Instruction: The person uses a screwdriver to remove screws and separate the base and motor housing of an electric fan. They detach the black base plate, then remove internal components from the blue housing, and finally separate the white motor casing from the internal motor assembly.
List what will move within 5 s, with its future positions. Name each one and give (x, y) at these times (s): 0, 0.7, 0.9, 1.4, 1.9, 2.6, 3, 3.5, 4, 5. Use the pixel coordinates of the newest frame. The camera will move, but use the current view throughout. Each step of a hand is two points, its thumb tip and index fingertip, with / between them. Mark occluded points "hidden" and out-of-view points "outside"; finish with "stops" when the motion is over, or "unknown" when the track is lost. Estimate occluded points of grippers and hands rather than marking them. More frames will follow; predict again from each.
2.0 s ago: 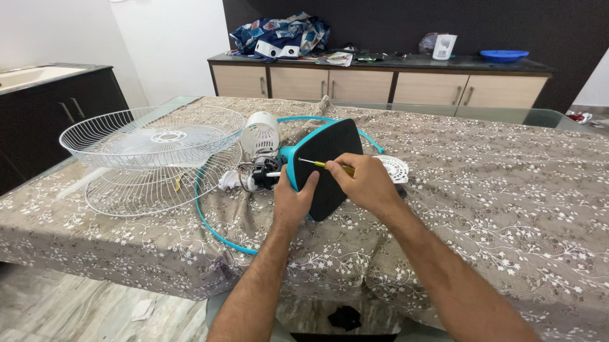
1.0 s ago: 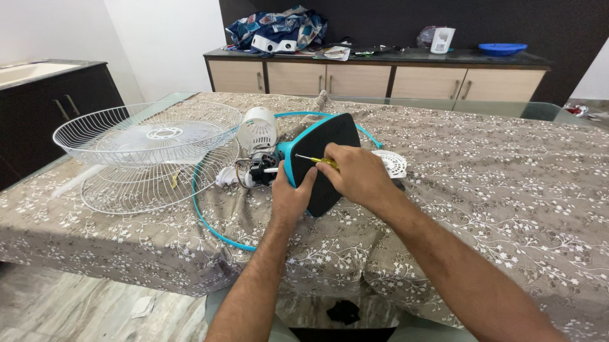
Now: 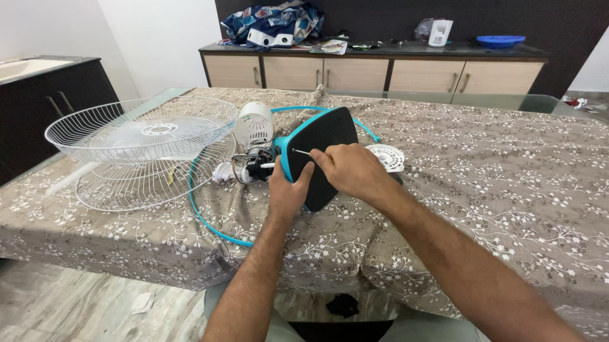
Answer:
yellow-handled screwdriver: (312, 154) (324, 149) (302, 145) (297, 145) (295, 149) stops
right hand: (314, 156)/(331, 170) (315, 158)/(328, 153) (293, 155)/(301, 151) (294, 152)/(301, 146) (294, 153)/(300, 147) stops

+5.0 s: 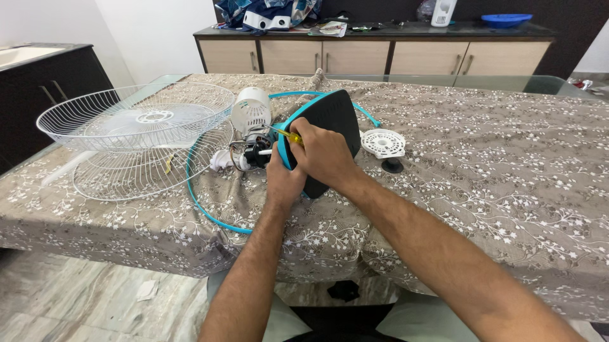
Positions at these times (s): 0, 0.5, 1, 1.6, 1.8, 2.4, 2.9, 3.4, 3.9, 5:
yellow-handled screwdriver: (291, 136) (290, 136) (291, 138) (290, 140) (295, 139) (385, 147) (387, 148) (384, 147) (362, 145) (380, 138)
black base plate: (326, 138) (326, 138) (327, 138) (326, 138) (325, 139) (319, 143) (307, 153) (306, 154) (308, 154) (315, 156)
blue fan base housing with motor: (282, 141) (281, 141) (281, 141) (280, 141) (280, 142) (275, 139) (258, 133) (257, 131) (258, 137) (256, 141)
left hand: (306, 155)/(293, 145) (305, 154)/(292, 145) (306, 155)/(292, 146) (305, 153)/(291, 144) (307, 153)/(292, 144) (304, 147)/(289, 135) (284, 157)/(277, 144) (243, 134)/(254, 128) (250, 149)/(273, 147) (246, 148)/(272, 148)
right hand: (292, 141)/(297, 132) (291, 141)/(297, 133) (293, 143)/(297, 132) (289, 143)/(294, 134) (293, 145)/(300, 135) (378, 149)/(380, 150) (378, 146)/(378, 145) (373, 147)/(371, 150) (353, 149)/(361, 156) (373, 138)/(362, 145)

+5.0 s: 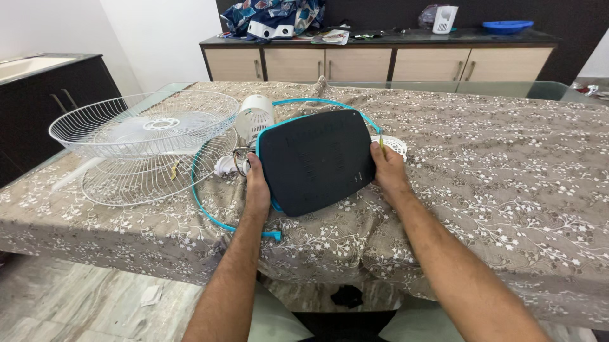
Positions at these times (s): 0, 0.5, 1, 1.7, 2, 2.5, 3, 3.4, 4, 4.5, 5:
yellow-handled screwdriver: (382, 143) (441, 146) (403, 152) (330, 157) (329, 180) (332, 182) (329, 185) (322, 183) (319, 182) stops
black base plate: (317, 161) (407, 111) (400, 140) stops
blue fan base housing with motor: (259, 147) (306, 158) (309, 156) (318, 147) stops
left hand: (249, 154)/(275, 154) (252, 153)/(274, 156) (278, 154)/(279, 156) (302, 162)/(288, 150) (299, 169)/(292, 159) (298, 180)/(295, 168) (301, 170)/(295, 168) stops
right hand: (374, 143)/(363, 151) (432, 139)/(423, 144) (395, 145)/(400, 161) (334, 161)/(328, 160) (326, 185)/(326, 182) (331, 187)/(331, 185) (329, 186)/(334, 193) (324, 180)/(325, 201) (317, 189)/(329, 188) (322, 189)/(328, 188) (317, 179)/(325, 194)

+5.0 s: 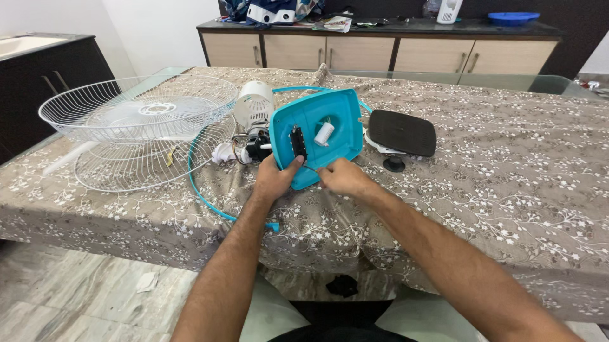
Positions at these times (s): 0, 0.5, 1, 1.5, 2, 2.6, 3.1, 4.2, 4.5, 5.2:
yellow-handled screwdriver: (315, 171) (313, 170) (311, 169) (314, 171) (317, 173) (314, 172) (315, 171) (318, 176) (333, 171) (331, 178)
left hand: (301, 160)/(295, 157) (301, 159)/(295, 156) (301, 159)/(295, 156) (301, 159)/(295, 156) (300, 159)/(294, 157) (301, 159)/(294, 154) (298, 173)/(298, 149) (299, 165)/(300, 156) (297, 152)/(279, 130) (303, 155)/(287, 154)
right hand: (318, 169)/(325, 185) (315, 173)/(328, 185) (315, 170)/(327, 186) (318, 171)/(321, 182) (318, 177)/(321, 178) (317, 175)/(320, 166) (319, 175)/(322, 148) (322, 177)/(324, 190) (340, 175)/(340, 183) (336, 179)/(336, 186)

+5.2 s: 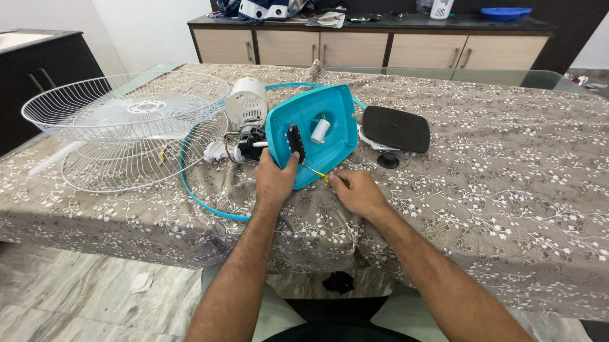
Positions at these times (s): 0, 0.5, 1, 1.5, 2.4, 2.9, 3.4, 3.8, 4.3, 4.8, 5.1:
right hand: (331, 179)/(331, 186) (331, 183)/(333, 171) (332, 184)/(334, 173) (330, 181)/(333, 176) (330, 180)/(330, 182) (325, 180)/(334, 177) (322, 177)/(330, 179) (319, 176)/(329, 180) (320, 179)/(330, 175) (320, 175)/(332, 180) (319, 178)/(327, 175)

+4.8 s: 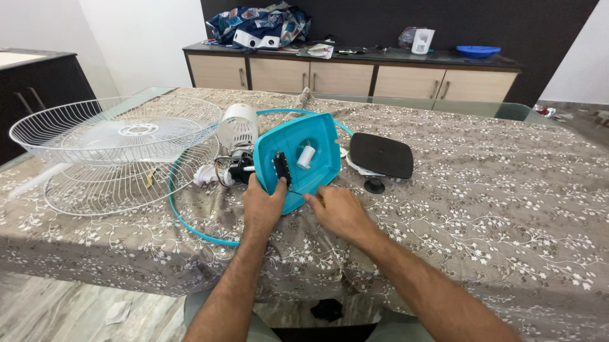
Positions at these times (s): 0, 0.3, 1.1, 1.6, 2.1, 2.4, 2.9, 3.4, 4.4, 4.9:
yellow-handled screwdriver: (306, 196) (310, 198) (294, 189) (293, 188) (337, 166) (360, 159) (322, 168) (310, 165) (297, 158) (300, 159)
left hand: (284, 179)/(268, 179) (283, 178)/(268, 178) (285, 179)/(268, 180) (284, 179)/(268, 182) (283, 180)/(268, 180) (284, 180)/(269, 179) (284, 159)/(256, 121) (279, 164)/(270, 129) stops
right hand: (309, 198)/(320, 203) (307, 202)/(316, 199) (292, 192)/(296, 187) (290, 192)/(298, 191) (329, 168)/(335, 169) (357, 158)/(350, 165) (320, 171)/(319, 167) (301, 166)/(303, 164) (292, 166)/(310, 166) (292, 163)/(310, 168)

